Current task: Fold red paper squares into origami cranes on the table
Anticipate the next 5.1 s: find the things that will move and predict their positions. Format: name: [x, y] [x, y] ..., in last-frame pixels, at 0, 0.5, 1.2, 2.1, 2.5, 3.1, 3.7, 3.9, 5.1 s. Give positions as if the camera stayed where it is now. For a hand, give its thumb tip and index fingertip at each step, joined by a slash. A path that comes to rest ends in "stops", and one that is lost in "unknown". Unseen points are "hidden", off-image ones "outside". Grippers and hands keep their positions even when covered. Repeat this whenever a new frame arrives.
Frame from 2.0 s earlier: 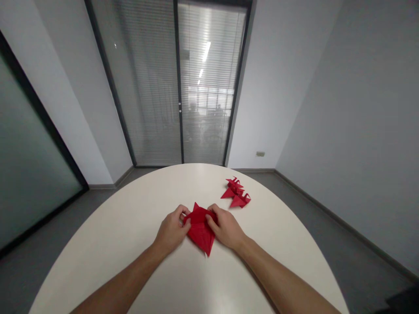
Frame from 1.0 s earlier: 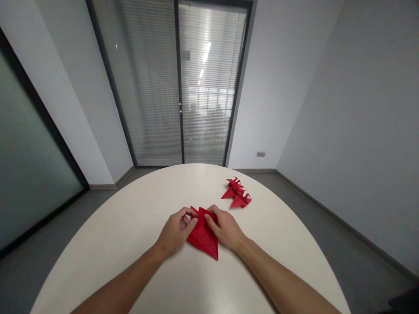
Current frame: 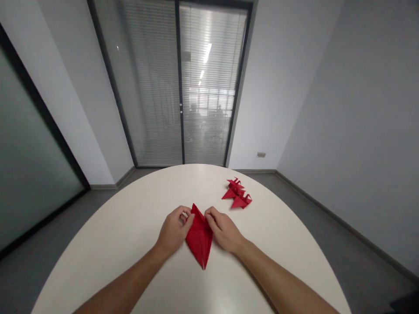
partly folded red origami paper: [200, 235] [199, 235] [199, 229] [197, 220] [197, 218] [199, 218] [196, 220] [196, 221] [199, 223]
left hand: [193, 215]/[193, 217] [192, 216]/[197, 216] [189, 218]/[195, 210] [194, 228]/[200, 215] [192, 226]/[195, 215] [195, 232]/[198, 215] [194, 233]/[202, 216] [196, 235]/[201, 216] [197, 230]/[200, 218]
right hand: [207, 215]/[206, 221] [206, 217]/[201, 218] [206, 228]/[199, 218] [202, 235]/[193, 221] [206, 230]/[200, 217] [198, 243]/[203, 217] [199, 240]/[198, 215] [199, 240]/[198, 216] [207, 227]/[202, 225]

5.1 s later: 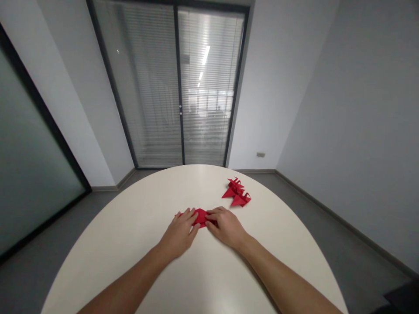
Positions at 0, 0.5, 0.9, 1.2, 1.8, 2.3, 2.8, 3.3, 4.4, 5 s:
left hand: [198, 224]/[201, 214] [193, 219]/[196, 221] [189, 219]/[193, 221] [192, 222]/[200, 221] [198, 225]/[201, 216] [198, 231]/[202, 217] [198, 233]/[205, 216] [199, 233]/[208, 219] [199, 232]/[207, 220] [195, 229]/[207, 219]
right hand: [207, 221]/[203, 220] [210, 220]/[207, 222] [214, 220]/[205, 219] [213, 222]/[203, 221] [207, 225]/[203, 229] [208, 223]/[202, 214] [209, 218]/[202, 213] [212, 217]/[203, 213] [204, 227]/[204, 208] [201, 241]/[203, 212]

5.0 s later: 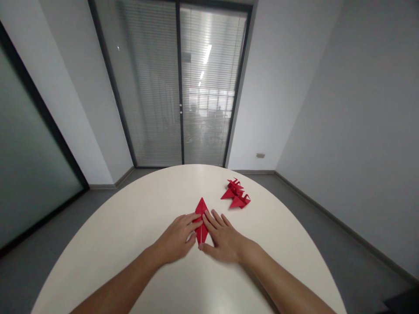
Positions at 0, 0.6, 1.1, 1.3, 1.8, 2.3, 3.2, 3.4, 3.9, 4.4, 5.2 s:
left hand: [193, 234]/[205, 223] [199, 235]/[203, 230] [196, 234]/[203, 230] [195, 232]/[201, 230] [189, 225]/[195, 227] [189, 230]/[196, 228] [186, 235]/[196, 224] [184, 232]/[196, 225] [186, 220]/[193, 219] [187, 214]/[190, 220] [186, 219]/[186, 219]
right hand: [198, 246]/[202, 215] [206, 249]/[200, 231] [209, 232]/[200, 229] [210, 228]/[201, 227] [211, 228]/[200, 223] [208, 229]/[201, 229] [210, 219]/[207, 222] [210, 218]/[207, 221] [207, 224]/[200, 216] [209, 213]/[204, 211] [202, 228]/[196, 222]

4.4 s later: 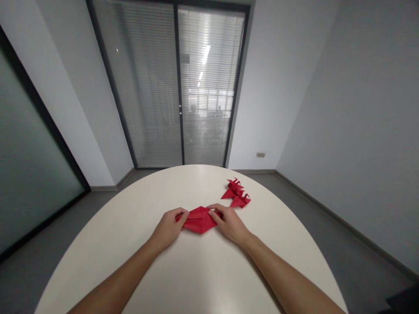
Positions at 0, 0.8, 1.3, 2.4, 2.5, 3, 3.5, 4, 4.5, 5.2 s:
left hand: [189, 213]/[192, 218] [188, 217]/[188, 218] [196, 224]/[201, 223] [193, 223]/[199, 221] [193, 225]/[201, 221] [197, 226]/[203, 226] [195, 229]/[207, 223] [195, 229]/[207, 221] [197, 226]/[202, 221] [192, 218]/[196, 220]
right hand: [210, 212]/[205, 210] [204, 226]/[198, 221] [206, 223]/[200, 216] [213, 217]/[207, 218] [213, 218]/[205, 219] [207, 220]/[203, 220] [205, 235]/[204, 221] [204, 254]/[202, 214] [206, 230]/[201, 225] [210, 223]/[200, 218]

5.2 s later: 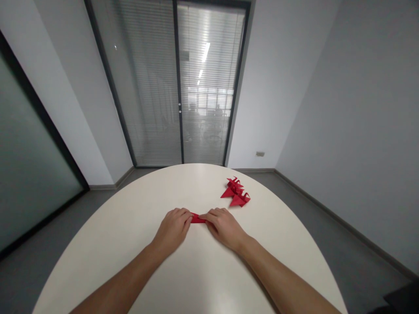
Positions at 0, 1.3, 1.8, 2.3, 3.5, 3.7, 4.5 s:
left hand: [191, 218]/[195, 220] [189, 224]/[186, 210] [196, 231]/[200, 215] [195, 229]/[201, 217] [193, 222]/[196, 214] [194, 222]/[197, 215] [193, 222]/[195, 222]
right hand: [208, 223]/[198, 218] [193, 252]/[195, 218] [192, 252]/[196, 216] [207, 232]/[211, 226] [208, 223]/[204, 224] stops

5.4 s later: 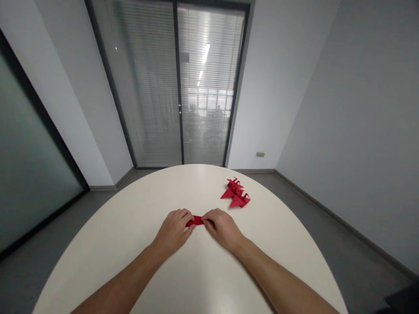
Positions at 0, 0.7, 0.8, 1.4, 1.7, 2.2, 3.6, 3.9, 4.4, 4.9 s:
left hand: [194, 223]/[195, 223] [191, 220]/[193, 222] [191, 220]/[194, 221] [189, 218]/[193, 220] [193, 219]/[197, 218] [194, 223]/[198, 222] [193, 224]/[196, 227] [193, 228]/[201, 226] [197, 232]/[197, 215] [192, 227]/[196, 210]
right hand: [206, 221]/[201, 222] [207, 222]/[202, 218] [207, 222]/[202, 218] [206, 227]/[198, 224] [206, 224]/[198, 224] [204, 225]/[197, 222] [205, 225]/[200, 226] [206, 227]/[199, 229] [200, 236]/[201, 214] [203, 230]/[207, 221]

